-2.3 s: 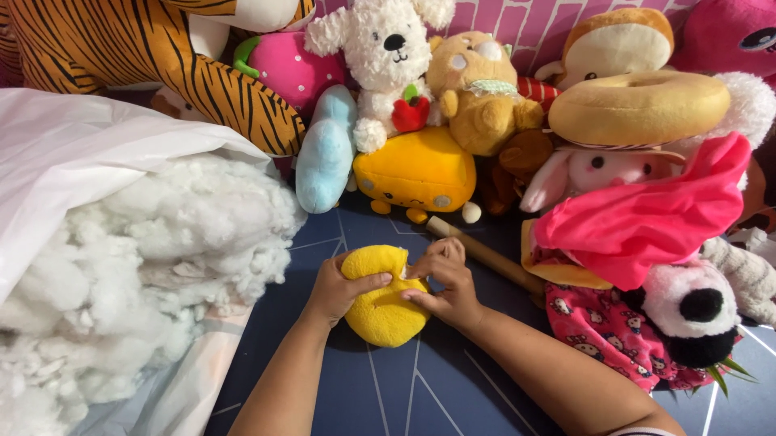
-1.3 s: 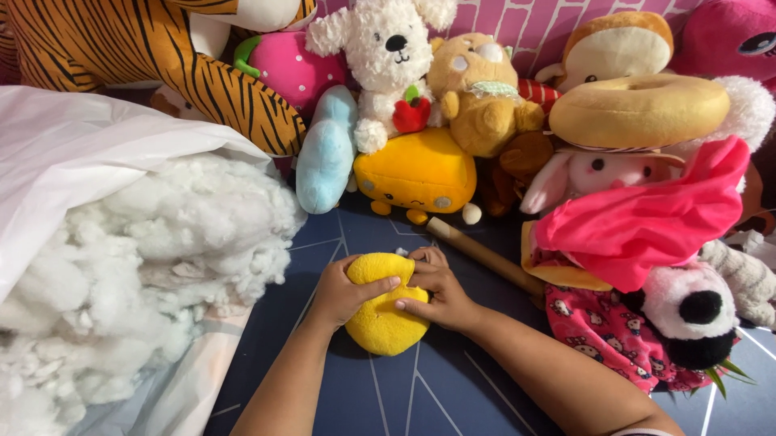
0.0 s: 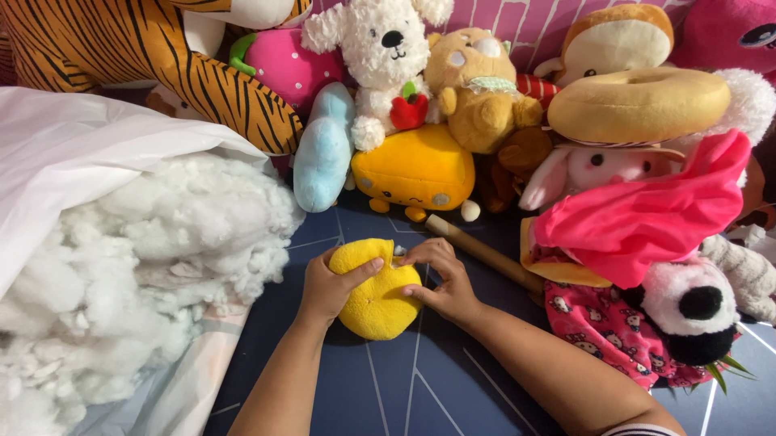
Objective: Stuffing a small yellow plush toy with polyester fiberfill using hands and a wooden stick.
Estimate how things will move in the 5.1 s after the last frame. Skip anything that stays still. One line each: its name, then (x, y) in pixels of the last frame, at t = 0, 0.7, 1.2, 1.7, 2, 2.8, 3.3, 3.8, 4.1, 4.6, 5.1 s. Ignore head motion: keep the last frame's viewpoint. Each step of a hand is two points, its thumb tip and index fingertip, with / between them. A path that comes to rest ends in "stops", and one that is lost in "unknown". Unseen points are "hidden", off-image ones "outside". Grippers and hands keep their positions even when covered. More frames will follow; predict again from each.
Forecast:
small yellow plush toy: (377, 291) (382, 292) (383, 268) (389, 280) (388, 283) (382, 289) (383, 289) (389, 308) (386, 306) stops
clump of white fiberfill: hidden hidden hidden hidden hidden (137, 323) (207, 356) (329, 253) (348, 237) (332, 239) (344, 231)
left hand: (388, 266)/(368, 259) (392, 268)/(369, 262) (378, 249)/(359, 240) (394, 268)/(374, 257) (380, 278)/(357, 242) (189, 321)/(132, 325) (232, 356)/(219, 342) (350, 262)/(344, 218) (355, 254)/(356, 223) (341, 292)/(340, 244) (369, 341)/(362, 247)
right hand: (396, 292)/(400, 266) (393, 290)/(404, 268) (388, 301)/(413, 221) (398, 273)/(397, 246) (398, 274)/(397, 250) (401, 280)/(390, 255) (400, 281)/(389, 256) (405, 308)/(388, 259) (401, 292)/(383, 257) (403, 294)/(383, 262) (405, 276)/(382, 260)

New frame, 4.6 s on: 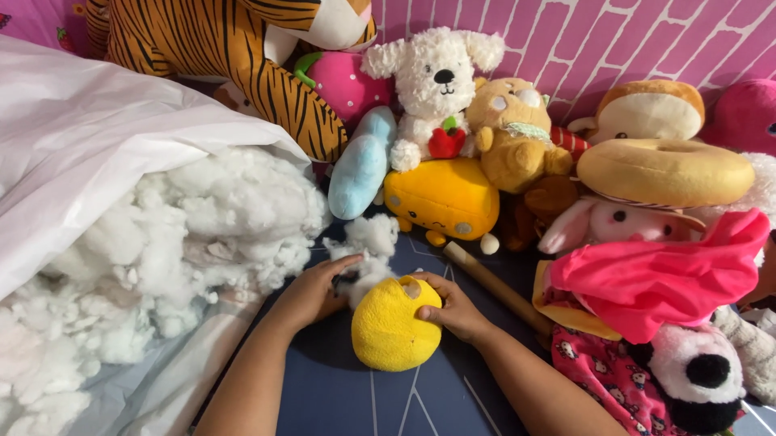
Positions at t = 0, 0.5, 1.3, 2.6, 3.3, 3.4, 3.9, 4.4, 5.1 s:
small yellow plush toy: (396, 323) (392, 323) (379, 280) (374, 326) (376, 317) (379, 319) (398, 337) (382, 325) (388, 323)
small tuft of white fiberfill: hidden (409, 260) (441, 251) (418, 304) (413, 293) (414, 295) (428, 306) (418, 303) (419, 294)
left hand: (355, 299)/(361, 253) (375, 351)/(382, 260) (370, 309)/(384, 261) (379, 308)/(370, 283) (379, 308)/(365, 277) (381, 312)/(367, 279) (392, 351)/(388, 287) (386, 328)/(386, 278) (391, 316)/(384, 275)
right hand: (415, 310)/(399, 277) (419, 294)/(398, 276) (446, 269)/(468, 248) (412, 308)/(409, 295) (414, 307)/(410, 305) (411, 310)/(414, 304) (421, 302)/(423, 303) (423, 305)/(407, 301) (424, 300)/(415, 308)

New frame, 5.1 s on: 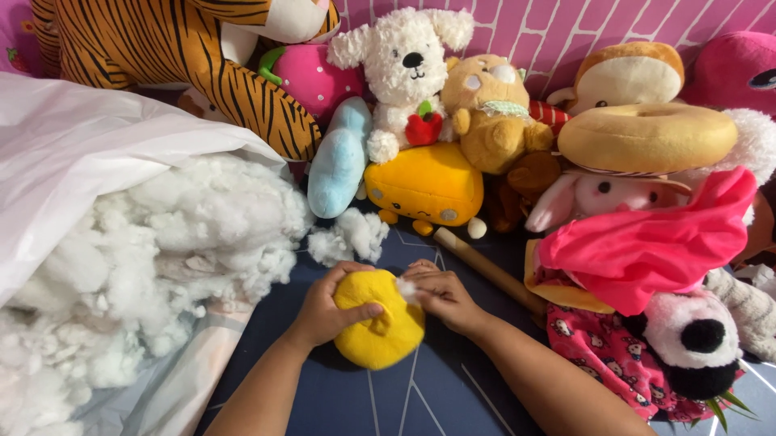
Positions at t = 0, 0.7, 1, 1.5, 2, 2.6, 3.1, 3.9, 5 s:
small yellow plush toy: (378, 320) (388, 337) (386, 329) (382, 327) (382, 315) (379, 302) (377, 309) (377, 298) (380, 316)
wooden stick: (491, 271) (491, 271) (491, 271) (491, 271) (491, 271) (491, 271) (491, 271) (479, 275) (422, 279)
small tuft of white fiberfill: (407, 288) (419, 298) (422, 291) (418, 293) (416, 282) (408, 272) (402, 283) (398, 266) (384, 304)
left hand: (381, 313)/(370, 272) (392, 336)/(389, 287) (388, 319)/(390, 283) (387, 331)/(384, 286) (385, 321)/(375, 268) (379, 319)/(366, 263) (383, 328)/(369, 277) (372, 318)/(348, 272) (387, 347)/(385, 283)
right hand: (412, 294)/(404, 302) (398, 301)/(405, 286) (402, 291)/(413, 296) (403, 310)/(408, 297) (407, 289)/(413, 281) (432, 268)/(426, 264) (418, 302)/(403, 299) (457, 277)/(461, 239) (395, 267)/(414, 274)

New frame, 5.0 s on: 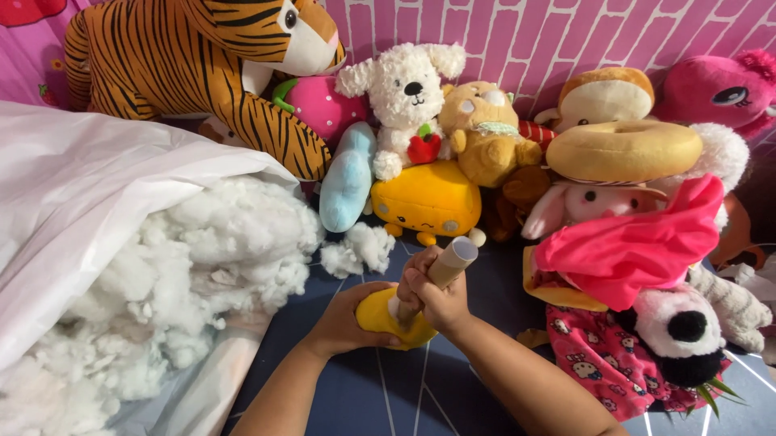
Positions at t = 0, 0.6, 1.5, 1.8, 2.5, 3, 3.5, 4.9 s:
wooden stick: (433, 280) (446, 275) (468, 247) (475, 255) (429, 270) (457, 268) (496, 271) (466, 277)
small tuft of white fiberfill: (396, 308) (400, 300) (396, 283) (399, 295) (390, 297) (398, 299) stops
left hand: (401, 347)/(396, 288) (400, 325)/(392, 286) (388, 309)/(382, 281) (396, 323)/(389, 286) (398, 323)/(393, 288) stops
right hand: (408, 270)/(425, 276) (438, 269)/(454, 276) (444, 229)/(455, 243) (457, 237)/(473, 244) (406, 258)/(423, 262) (452, 259)/(466, 269) (498, 254)/(511, 262) (447, 252)/(458, 281)

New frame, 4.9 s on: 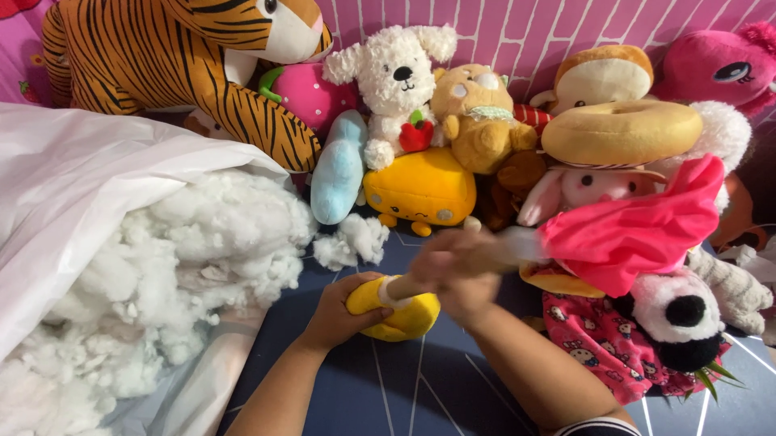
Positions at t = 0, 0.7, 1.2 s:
wooden stick: (456, 268) (416, 268) (466, 267)
right hand: (436, 243)/(448, 272) (391, 258)/(405, 257) (447, 253)/(471, 261)

